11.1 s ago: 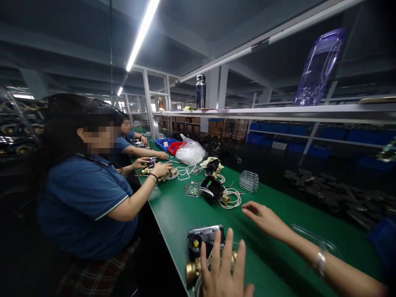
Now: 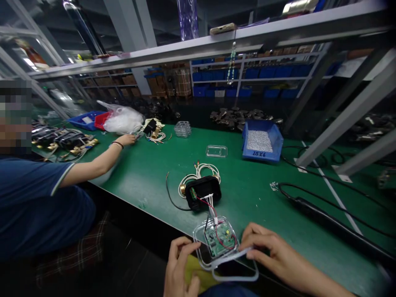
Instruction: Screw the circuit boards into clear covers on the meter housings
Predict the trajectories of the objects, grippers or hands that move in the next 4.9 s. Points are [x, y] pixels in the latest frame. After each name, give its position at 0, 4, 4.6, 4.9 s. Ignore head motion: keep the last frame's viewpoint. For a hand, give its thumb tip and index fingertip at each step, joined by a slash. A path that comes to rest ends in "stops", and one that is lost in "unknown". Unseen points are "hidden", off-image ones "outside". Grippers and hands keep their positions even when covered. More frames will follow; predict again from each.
clear cover with green circuit board: [217, 239] [224, 232] stops
white rectangular rubber gasket: [235, 266] [214, 197] [203, 191] [203, 190]
left hand: [194, 269]/[201, 246] [197, 203]/[193, 203] [190, 192]/[188, 194] [189, 190]/[187, 191]
right hand: [244, 253]/[240, 258] [221, 184]/[220, 185] [213, 180]/[213, 181] [214, 178]/[213, 179]

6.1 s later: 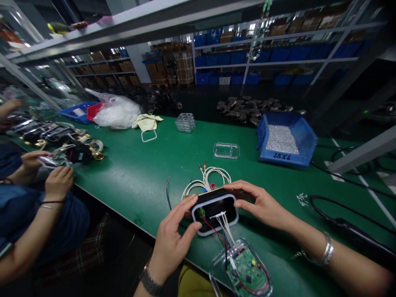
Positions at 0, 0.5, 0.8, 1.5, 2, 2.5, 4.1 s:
black meter housing with brass pipe and cables: [213, 210] [214, 210] [213, 210] [216, 213] [214, 215] [214, 215] [200, 211]
clear cover with green circuit board: [244, 271] [244, 271] [244, 271] [244, 271] [259, 276] [254, 275] [218, 211]
white rectangular rubber gasket: [215, 214] [215, 214] [214, 213] [218, 216] [216, 217] [216, 217] [196, 211]
left hand: [200, 224]/[196, 200] [210, 229]/[189, 197] [214, 226]/[183, 197] outside/[204, 271] outside [229, 269]/[248, 261] [211, 215]/[210, 204]
right hand: [233, 204]/[224, 188] [235, 236]/[226, 187] [231, 231]/[224, 187] [237, 211]/[228, 186] outside [273, 282]/[256, 267] [224, 222]/[202, 194]

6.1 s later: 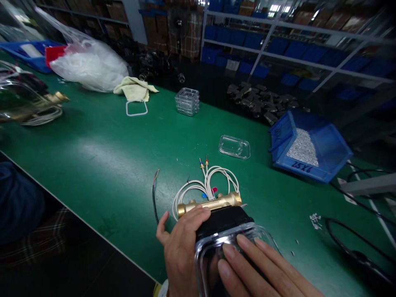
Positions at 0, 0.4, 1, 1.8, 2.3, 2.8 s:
black meter housing with brass pipe and cables: [220, 227] [220, 225] [203, 215] [215, 220] [208, 267] outside
clear cover with green circuit board: hidden hidden [206, 188] [221, 202] [210, 223] [261, 281]
left hand: [213, 237]/[210, 217] [209, 233]/[209, 215] [196, 187]/[197, 172] [234, 236]/[199, 190] [191, 243]/[179, 209] outside/[224, 235]

